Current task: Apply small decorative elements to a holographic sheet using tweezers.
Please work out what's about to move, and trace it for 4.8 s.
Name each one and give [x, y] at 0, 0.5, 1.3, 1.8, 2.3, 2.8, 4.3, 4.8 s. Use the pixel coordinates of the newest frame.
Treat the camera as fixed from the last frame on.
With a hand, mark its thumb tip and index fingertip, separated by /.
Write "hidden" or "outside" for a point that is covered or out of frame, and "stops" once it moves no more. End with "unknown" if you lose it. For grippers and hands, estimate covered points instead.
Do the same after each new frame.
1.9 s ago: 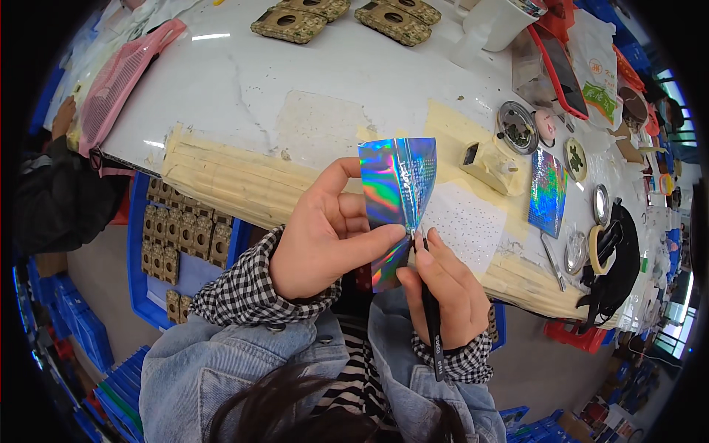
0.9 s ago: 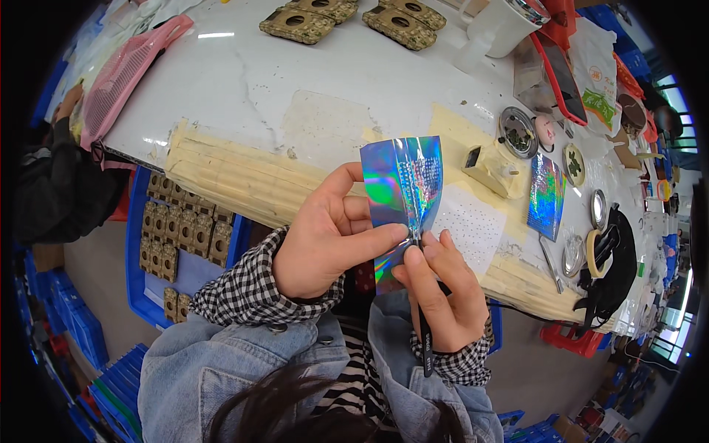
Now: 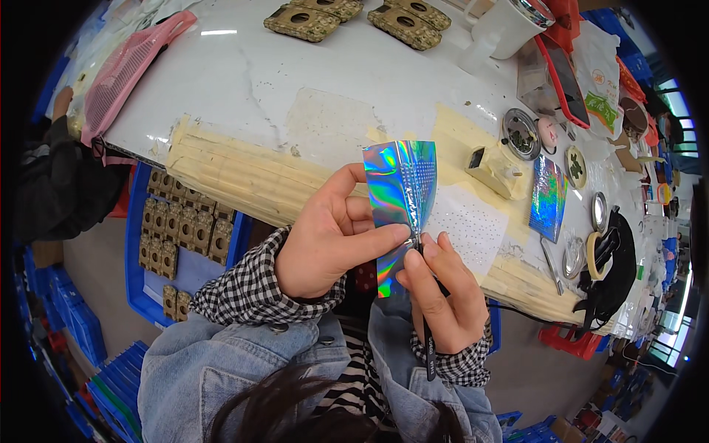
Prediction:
holographic sheet: [400, 208] [371, 177] [338, 155] [382, 193] [392, 203] [389, 203] [349, 162] [353, 167]
black tweezers: [431, 304] [437, 300] [425, 285] [432, 311] [426, 306] [423, 304] [431, 293] [420, 293]
left hand: [398, 233]/[391, 174] [358, 189]/[344, 140] [320, 162]/[309, 125] [369, 212]/[353, 151] [381, 227]/[368, 161] [380, 226]/[364, 161] [331, 171]/[308, 127] unknown

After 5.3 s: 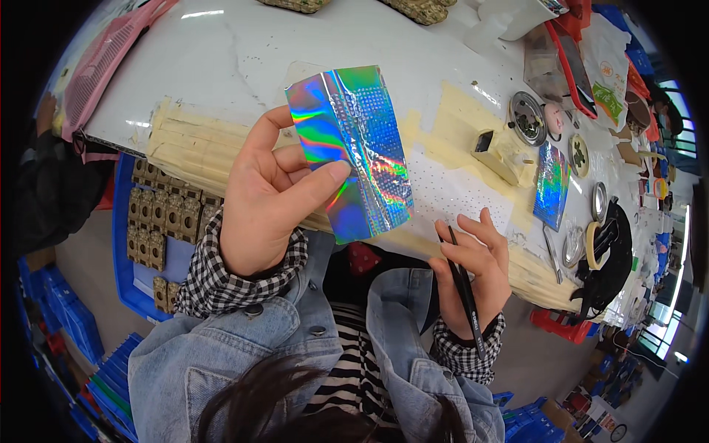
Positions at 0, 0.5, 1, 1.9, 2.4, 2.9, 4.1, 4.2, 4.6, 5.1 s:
holographic sheet: [357, 153] [358, 157] [361, 164] [388, 189] [387, 190] [386, 190] [387, 192] [388, 192] [402, 184] [423, 188]
black tweezers: [464, 288] [422, 287] [471, 287] [442, 293] [442, 292] [445, 286] [449, 294] [452, 291] [459, 302] [482, 272]
left hand: [340, 166]/[315, 112] [338, 169]/[317, 115] [344, 179]/[323, 121] [385, 213]/[368, 144] [385, 212]/[364, 142] [385, 210]/[365, 143] [385, 211]/[367, 143] [385, 209]/[367, 143] [391, 194]/[372, 133] [406, 182]/[404, 144]
right hand: [425, 256]/[444, 245] [410, 255]/[416, 245] [432, 258]/[451, 237] [394, 263]/[421, 229] [396, 257]/[420, 227] [395, 258]/[419, 224] [396, 263]/[428, 230] [400, 261]/[433, 228] [411, 298]/[427, 258] [460, 231]/[472, 247]

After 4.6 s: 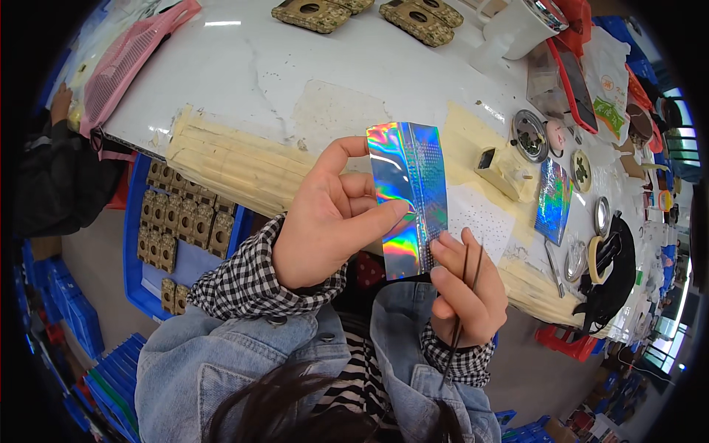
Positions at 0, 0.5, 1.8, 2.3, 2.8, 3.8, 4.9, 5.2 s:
holographic sheet: [410, 197] [429, 201] [493, 206] [491, 210] [489, 210] [492, 211] [490, 216] [491, 218]
black tweezers: [461, 308] [483, 281] [532, 307] [532, 310] [533, 310] [532, 311] stops
left hand: [400, 206]/[384, 150] [414, 195]/[412, 160] [411, 214]/[426, 160] [407, 212]/[419, 158] [405, 203]/[418, 148] [397, 191]/[402, 185] [389, 205]/[388, 197] [388, 187]/[394, 182]
right hand: [416, 303]/[431, 267] [464, 243]/[474, 257] [514, 253]/[532, 280] [510, 260]/[531, 286] [511, 260]/[533, 286] [513, 260]/[533, 286] [511, 263]/[531, 289] [511, 266]/[532, 291]

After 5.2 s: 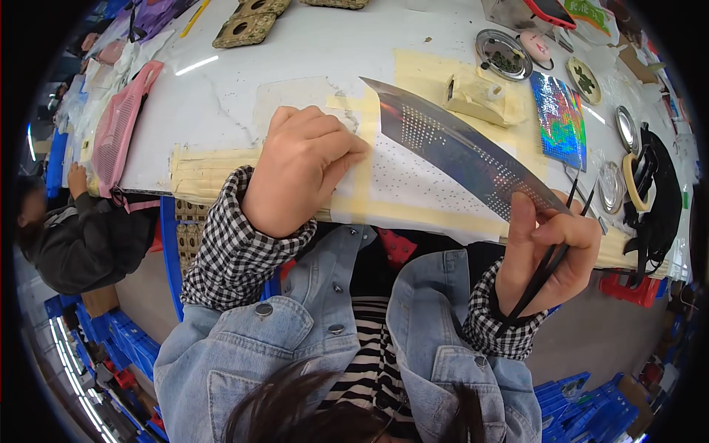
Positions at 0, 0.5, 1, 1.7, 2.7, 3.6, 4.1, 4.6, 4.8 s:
holographic sheet: [460, 150] [457, 153] [460, 149] [361, 152] [353, 131] [352, 137] [351, 138] [296, 117] [307, 123]
black tweezers: [547, 261] [545, 260] [548, 259] [442, 207] [433, 230] [458, 203] [457, 199] [456, 243] [445, 243]
left hand: [352, 156]/[355, 149] [355, 153]/[363, 139] [356, 150]/[357, 126] [326, 143]/[367, 122] [358, 175]/[370, 159] [357, 174]/[368, 166] [357, 172]/[372, 163] [294, 141]/[292, 115] [300, 144]/[296, 116]
right hand: [507, 201]/[540, 227] [505, 200]/[537, 226] [509, 200]/[539, 227] [417, 186]/[425, 184] [383, 229]/[384, 177] [414, 193]/[402, 163] [415, 190]/[403, 163] [416, 224]/[420, 193] [408, 217]/[408, 191]

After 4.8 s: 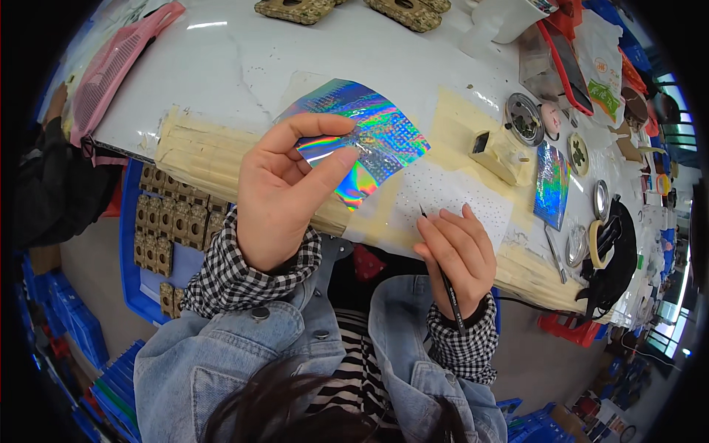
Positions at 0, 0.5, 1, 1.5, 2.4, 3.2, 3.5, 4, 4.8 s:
holographic sheet: [359, 135] [358, 134] [400, 169] [418, 186] [425, 188] [421, 189] [423, 190] [422, 188] [388, 156]
black tweezers: [445, 276] [449, 273] [456, 307] [455, 304] [453, 299] [458, 295] [456, 296] [456, 293] [460, 291]
left hand: [348, 155]/[346, 122] [352, 155]/[345, 128] [390, 206]/[389, 160] [404, 225]/[409, 161] [403, 222]/[399, 157] [402, 222]/[396, 161] [403, 221]/[398, 161] [402, 218]/[395, 158] [374, 179]/[357, 125]
right hand: [412, 245]/[422, 223] [417, 245]/[428, 220] [409, 294]/[430, 256] [407, 282]/[425, 249] [408, 272]/[423, 240] [410, 271]/[425, 235] [409, 273]/[426, 236] [408, 269]/[424, 235] [420, 271]/[433, 240]

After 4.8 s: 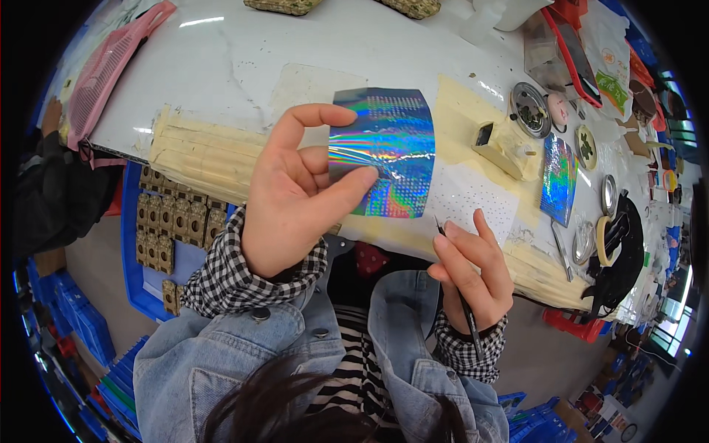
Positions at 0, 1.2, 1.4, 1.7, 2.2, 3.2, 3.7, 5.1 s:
holographic sheet: [383, 151] [374, 144] [374, 143] [374, 143] [369, 143] [418, 176] [412, 176] [412, 180]
black tweezers: [461, 292] [435, 282] [434, 280] [439, 278] [440, 283] [453, 285] [452, 284] [459, 282]
left hand: [369, 176]/[350, 119] [358, 167]/[336, 111] [356, 166]/[334, 112] [356, 166]/[334, 109] [353, 165]/[332, 111] [398, 212]/[385, 145] [397, 213]/[381, 142] [395, 205]/[381, 143]
right hand: [420, 270]/[434, 239] [415, 253]/[422, 234] [426, 254]/[423, 236] [430, 255]/[427, 237] [425, 259]/[431, 244] [416, 253]/[438, 230] [414, 250]/[436, 226] [421, 245]/[439, 221]

